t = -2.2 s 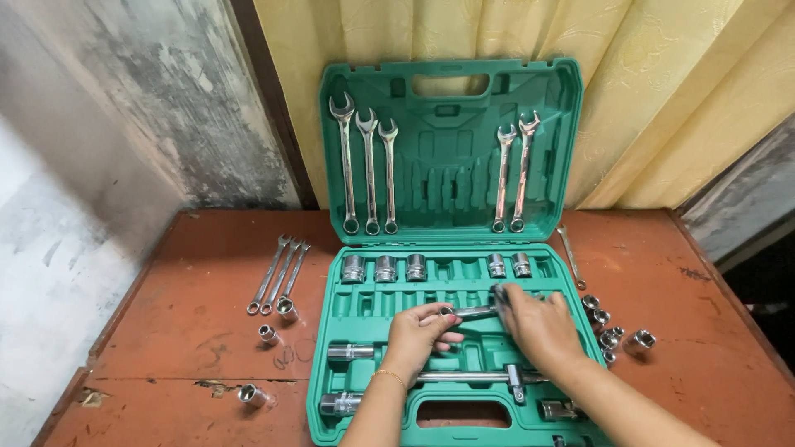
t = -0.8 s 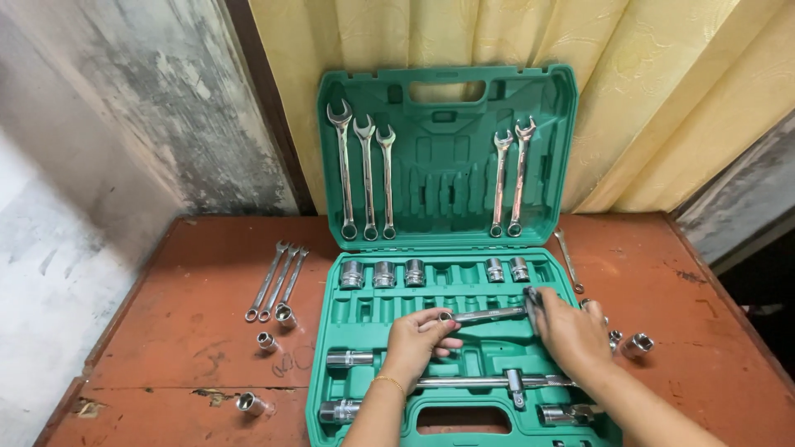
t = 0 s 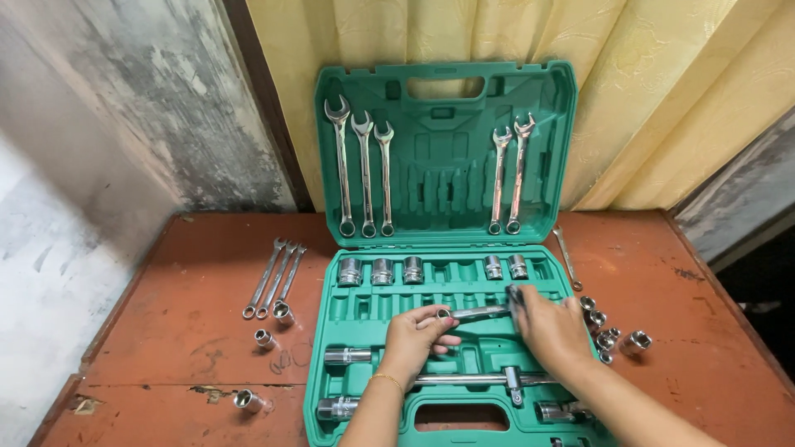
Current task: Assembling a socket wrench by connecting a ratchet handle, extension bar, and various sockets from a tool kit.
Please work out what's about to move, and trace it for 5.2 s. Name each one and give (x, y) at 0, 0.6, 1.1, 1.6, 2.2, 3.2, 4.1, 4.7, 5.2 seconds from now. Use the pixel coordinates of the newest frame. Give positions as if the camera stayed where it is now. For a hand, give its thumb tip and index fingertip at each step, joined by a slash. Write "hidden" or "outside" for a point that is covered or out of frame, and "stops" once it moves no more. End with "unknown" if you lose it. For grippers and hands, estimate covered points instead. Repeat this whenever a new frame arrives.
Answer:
small dark grey cloth: (514, 302) (501, 303) (539, 302) (466, 307) (538, 303) (492, 309) (543, 305) stops
right hand: (518, 307)/(520, 298) (497, 312)/(498, 299) (546, 308)/(545, 297) (470, 314)/(470, 303) (539, 303)/(536, 293) (491, 312)/(488, 301) (549, 312)/(545, 292) (548, 312)/(545, 293) (543, 309)/(541, 288)

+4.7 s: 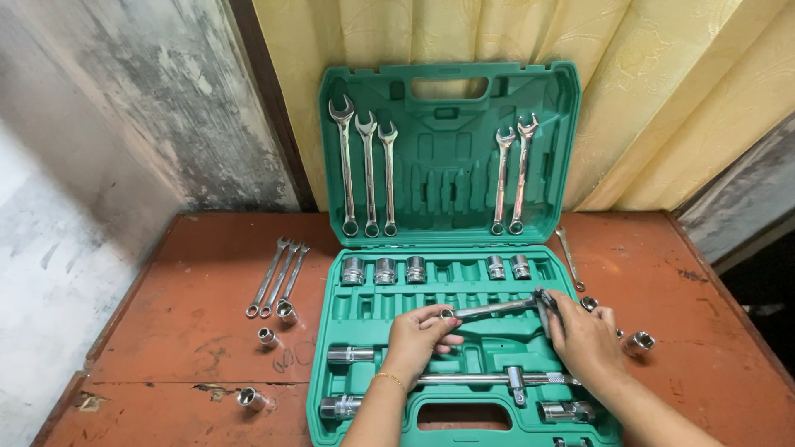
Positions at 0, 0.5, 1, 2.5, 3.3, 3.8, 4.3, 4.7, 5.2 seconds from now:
chrome combination wrench: (494, 308) (492, 305) (484, 295) (491, 287) (504, 295) (492, 305) (494, 304) (489, 295) (507, 300)
small dark grey cloth: (544, 305) (541, 303) (492, 293) (507, 282) (541, 295) (537, 304) (530, 301) (497, 290) (529, 293)
left hand: (454, 319)/(452, 307) (454, 314)/(455, 303) (469, 302)/(470, 294) (485, 290)/(482, 285) (477, 293)/(473, 290) (457, 292)/(456, 295) (465, 302)/(456, 289) (479, 300)/(475, 283) (488, 299)/(487, 287)
right hand: (549, 313)/(547, 294) (544, 311)/(543, 290) (487, 292)/(490, 280) (503, 286)/(503, 274) (543, 297)/(541, 288) (539, 308)/(540, 301) (532, 307)/(531, 294) (498, 297)/(493, 282) (530, 297)/(531, 286)

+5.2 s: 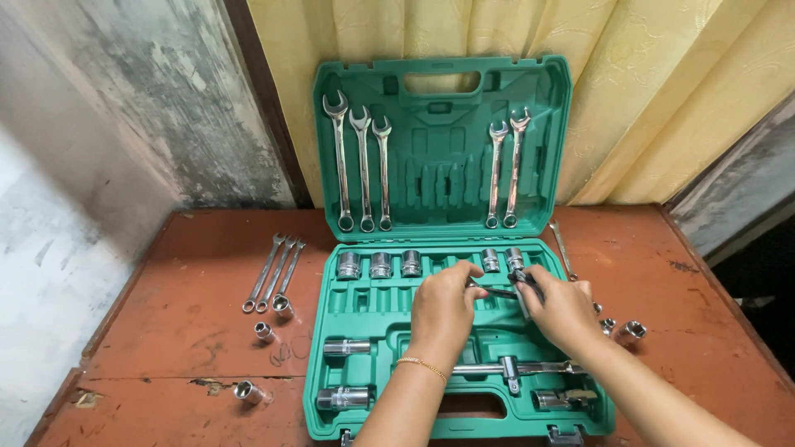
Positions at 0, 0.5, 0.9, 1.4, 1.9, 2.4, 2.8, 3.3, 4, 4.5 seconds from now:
chrome combination wrench: (499, 293) (500, 294) (484, 287) (500, 292) (499, 291) (489, 288) (502, 288) (498, 291) (496, 292) (486, 290)
small dark grey cloth: (522, 287) (531, 290) (496, 282) (524, 287) (524, 286) (500, 283) (522, 284) (518, 284) (525, 284) (498, 285)
right hand: (523, 291)/(524, 279) (529, 291)/(530, 281) (496, 287)/(493, 275) (526, 287)/(526, 278) (523, 286)/(522, 277) (498, 284)/(496, 273) (523, 284)/(523, 274) (517, 284)/(516, 274) (522, 284)/(521, 275) (499, 288)/(495, 277)

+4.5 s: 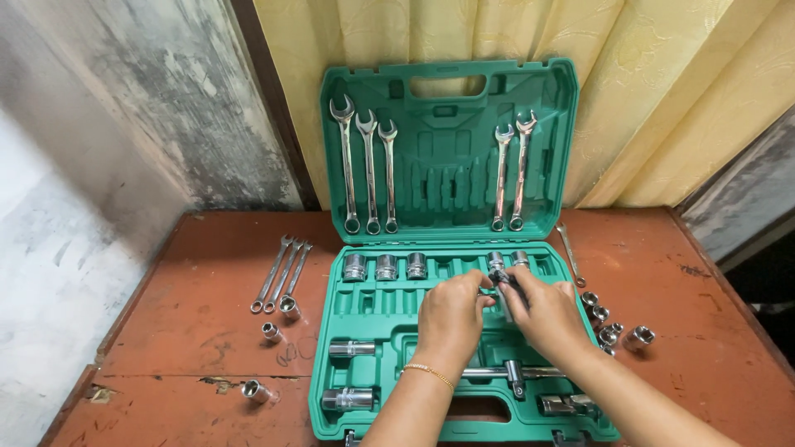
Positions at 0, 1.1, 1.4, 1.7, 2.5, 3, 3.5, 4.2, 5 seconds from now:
small dark grey cloth: (504, 288) (503, 287) (527, 289) (512, 289) (500, 288) (505, 288) (518, 288) (536, 286) (537, 287)
right hand: (505, 292)/(501, 280) (505, 290)/(503, 278) (524, 290)/(523, 279) (514, 288)/(515, 278) (500, 291)/(495, 279) (506, 289)/(505, 279) (518, 287)/(517, 278) (537, 286)/(538, 280) (540, 286)/(540, 283)

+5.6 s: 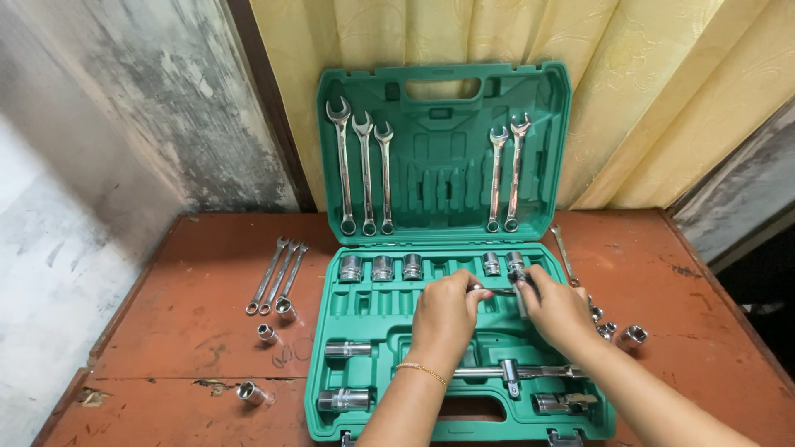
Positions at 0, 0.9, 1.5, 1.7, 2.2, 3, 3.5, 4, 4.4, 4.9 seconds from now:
chrome combination wrench: (499, 292) (493, 292) (492, 298) (471, 305) (480, 307) (483, 305) (478, 306) (485, 304) (468, 306) (488, 305)
small dark grey cloth: (519, 287) (508, 289) (516, 295) (481, 301) (520, 294) (514, 298) (490, 301) (527, 298) (474, 301) (532, 298)
left hand: (488, 292)/(477, 292) (487, 295)/(478, 291) (472, 305)/(467, 300) (465, 312)/(460, 307) (449, 319)/(448, 322) (443, 296)/(442, 321) stops
right hand: (522, 286)/(522, 279) (508, 287)/(507, 275) (515, 294)/(515, 284) (483, 301)/(479, 290) (520, 294)/(527, 293) (515, 303)/(518, 295) (489, 304)/(494, 304) (527, 294)/(535, 298) (475, 301)/(482, 302) (531, 295)/(541, 301)

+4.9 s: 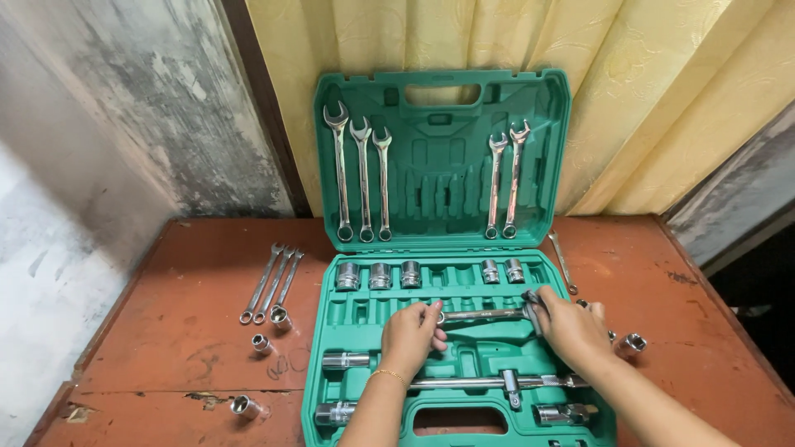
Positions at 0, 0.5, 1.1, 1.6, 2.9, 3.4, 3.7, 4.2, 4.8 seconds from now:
chrome combination wrench: (488, 314) (489, 314) (489, 314) (488, 315) (470, 318) (486, 316) (455, 319) (487, 317) (460, 319)
small dark grey cloth: (532, 307) (537, 306) (538, 305) (535, 307) (480, 313) (506, 307) (462, 311) (525, 309) (469, 309)
right hand: (531, 304)/(541, 309) (540, 303)/(547, 308) (540, 304)/(548, 307) (538, 306)/(545, 310) (479, 313)/(489, 316) (507, 304)/(511, 306) (464, 313)/(470, 312) (521, 306)/(531, 310) (470, 309)/(477, 310)

